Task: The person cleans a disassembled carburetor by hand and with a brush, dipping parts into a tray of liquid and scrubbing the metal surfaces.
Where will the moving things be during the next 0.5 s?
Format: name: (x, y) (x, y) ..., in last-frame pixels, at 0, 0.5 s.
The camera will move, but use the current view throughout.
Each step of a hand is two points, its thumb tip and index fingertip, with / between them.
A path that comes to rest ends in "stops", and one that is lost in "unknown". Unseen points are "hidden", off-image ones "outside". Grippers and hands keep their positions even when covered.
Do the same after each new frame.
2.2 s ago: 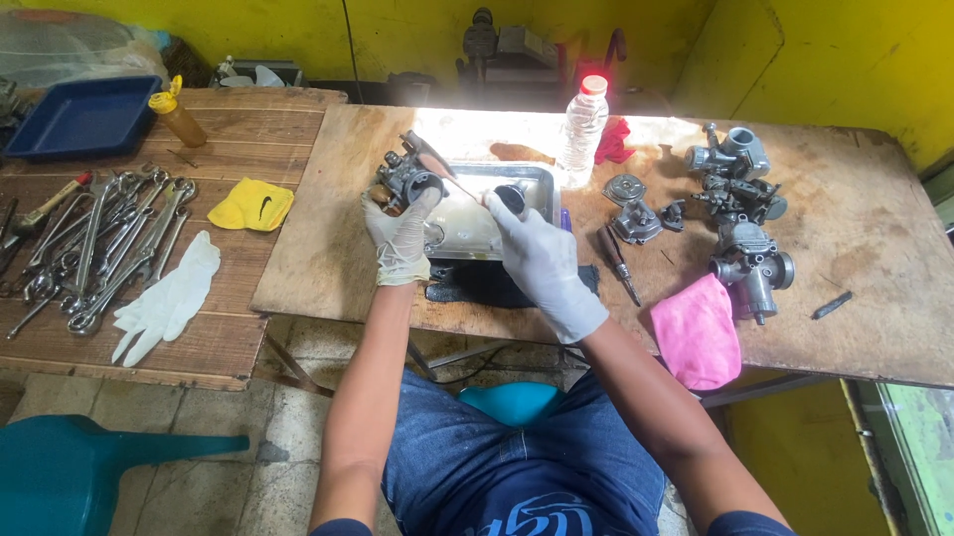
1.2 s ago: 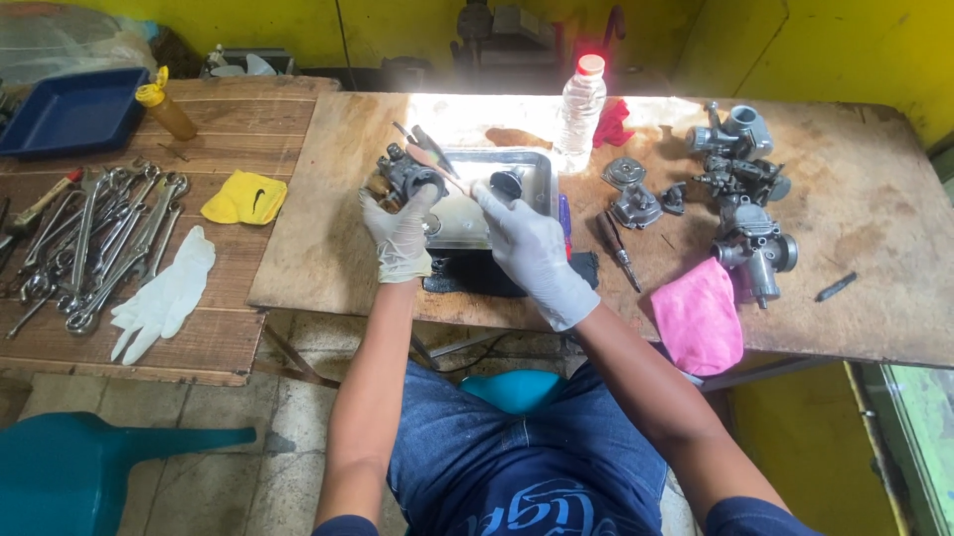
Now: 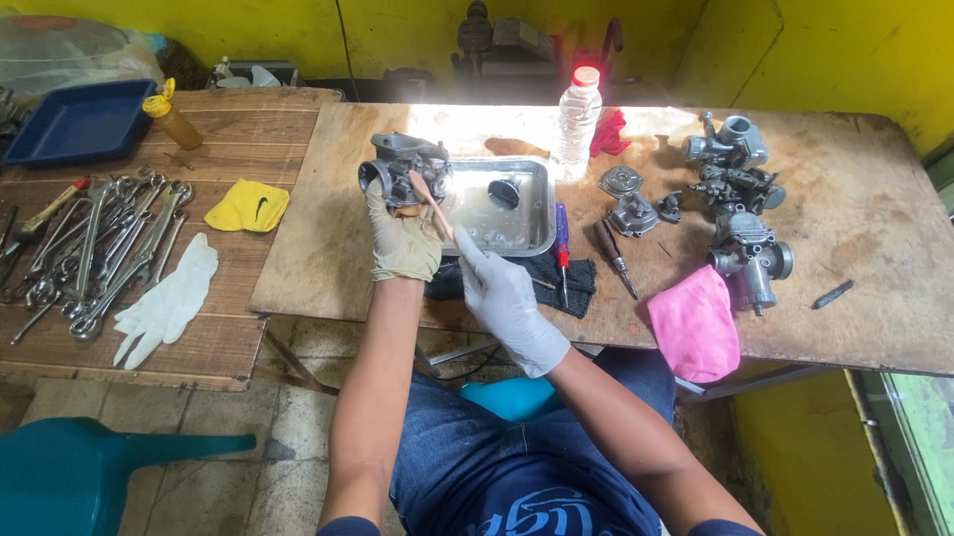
right hand: (466, 263)/(453, 232) (487, 258)/(465, 235)

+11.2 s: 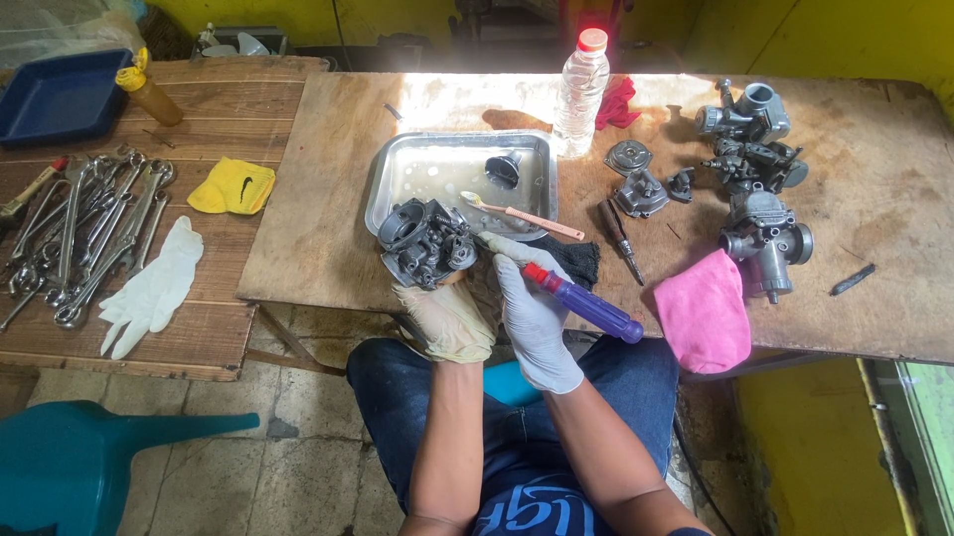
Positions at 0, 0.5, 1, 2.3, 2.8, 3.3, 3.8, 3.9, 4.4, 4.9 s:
grey metal carburetor body: (426, 243) (428, 233) (421, 169) (429, 144) (431, 147) (441, 154) (443, 157) (445, 155) (446, 168) (444, 169)
purple and red screwdriver: (560, 287) (564, 274) (545, 168) (544, 156) (522, 141) (521, 148) (520, 147) (521, 145) (518, 155) (516, 155)
left hand: (393, 236)/(457, 196) (385, 232)/(450, 190) (356, 189)/(418, 159) (391, 150)/(423, 143) (390, 138)/(419, 137) (395, 135)/(419, 141) (401, 133)/(414, 143) (404, 133)/(414, 146) (429, 143)/(417, 148) (418, 145)/(415, 156)
right hand: (486, 251)/(497, 238) (493, 239)/(500, 226) (476, 143)/(482, 138) (483, 117)/(483, 112) (480, 128)/(487, 126) (477, 139)/(491, 138) (477, 147)/(491, 148) (477, 146)/(490, 148) (482, 151)/(499, 152) (480, 160)/(498, 160)

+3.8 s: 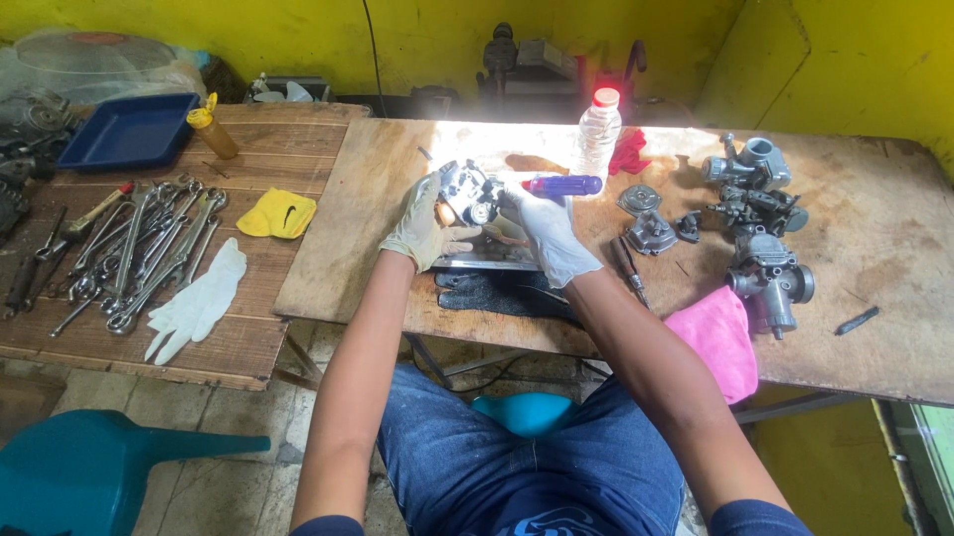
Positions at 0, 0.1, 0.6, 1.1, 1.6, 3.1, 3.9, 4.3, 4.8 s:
left hand: (432, 171)/(442, 181) (434, 171)/(442, 183) (458, 180)/(445, 185) (447, 182)/(442, 192) (448, 186)/(443, 196) (461, 215)/(460, 227) (452, 206)/(453, 221) (450, 206)/(444, 219) (470, 192)/(446, 194)
right hand: (500, 185)/(513, 187) (500, 185)/(512, 186) (504, 190)/(520, 191) (501, 198)/(519, 199) (470, 207)/(497, 201) (506, 196)/(518, 197) (496, 193)/(514, 187) (502, 188)/(514, 188) (498, 200)/(514, 205)

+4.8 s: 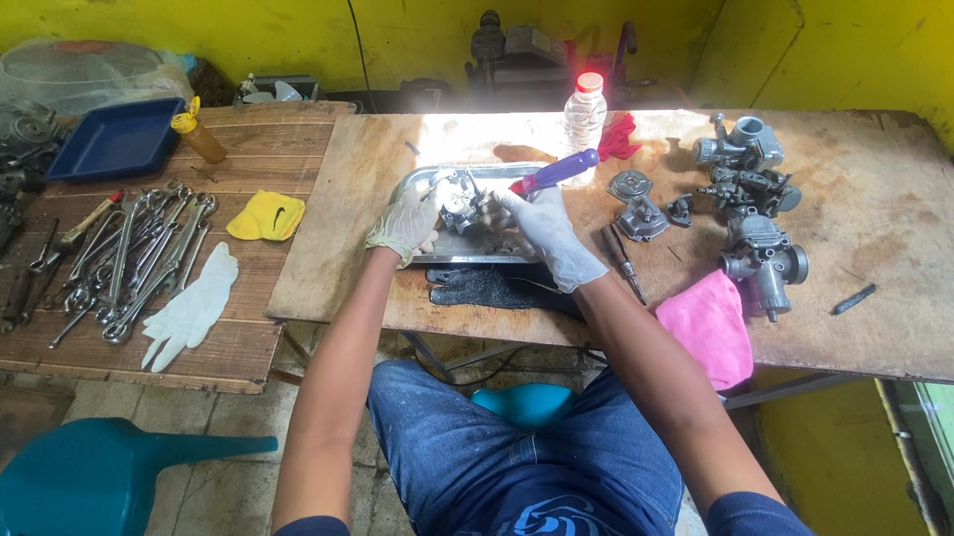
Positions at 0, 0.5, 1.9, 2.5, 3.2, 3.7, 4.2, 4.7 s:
purple and red screwdriver: (534, 182) (520, 185) (515, 192) (524, 191) (521, 194) (516, 197) (540, 194) (524, 258)
left hand: (458, 185)/(435, 188) (444, 183)/(434, 183) (473, 222)/(448, 189) stops
right hand: (486, 192)/(503, 197) (463, 198)/(478, 207) (470, 211)/(483, 215) (477, 211)/(492, 199) (484, 201)/(529, 164) (477, 211)/(501, 193) (511, 196)/(527, 182) (514, 259)/(508, 251)

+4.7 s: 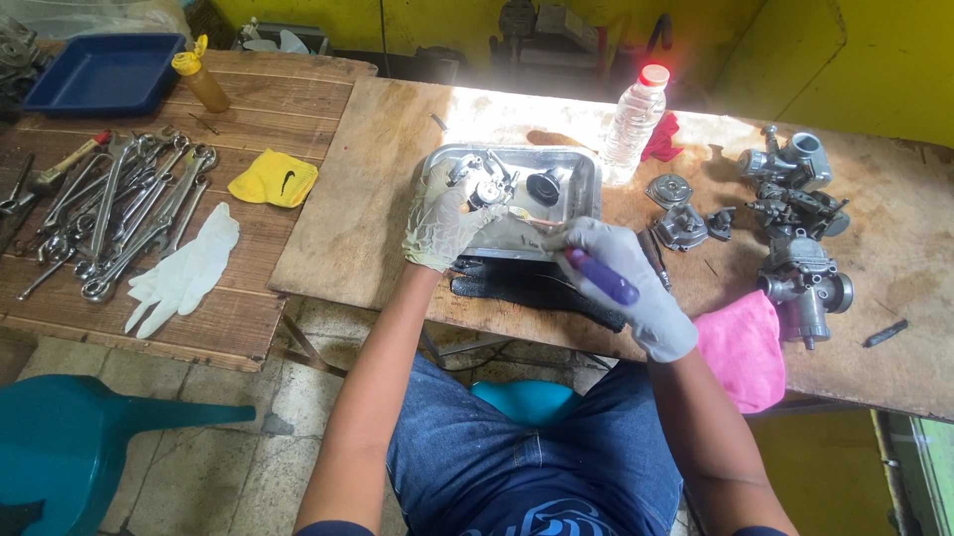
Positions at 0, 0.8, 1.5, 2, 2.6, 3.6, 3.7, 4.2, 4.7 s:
pale pink toothbrush: (566, 228) (566, 228) (562, 224) (562, 212) (551, 175) (553, 184) (547, 190) stops
purple and red screwdriver: (581, 262) (592, 299) stops
right hand: (552, 257)/(548, 249) (609, 274)/(592, 264) (571, 249)/(575, 237) (594, 216)/(592, 217) (591, 184)/(577, 178) (592, 187)/(573, 187) (584, 186)/(565, 190) stops

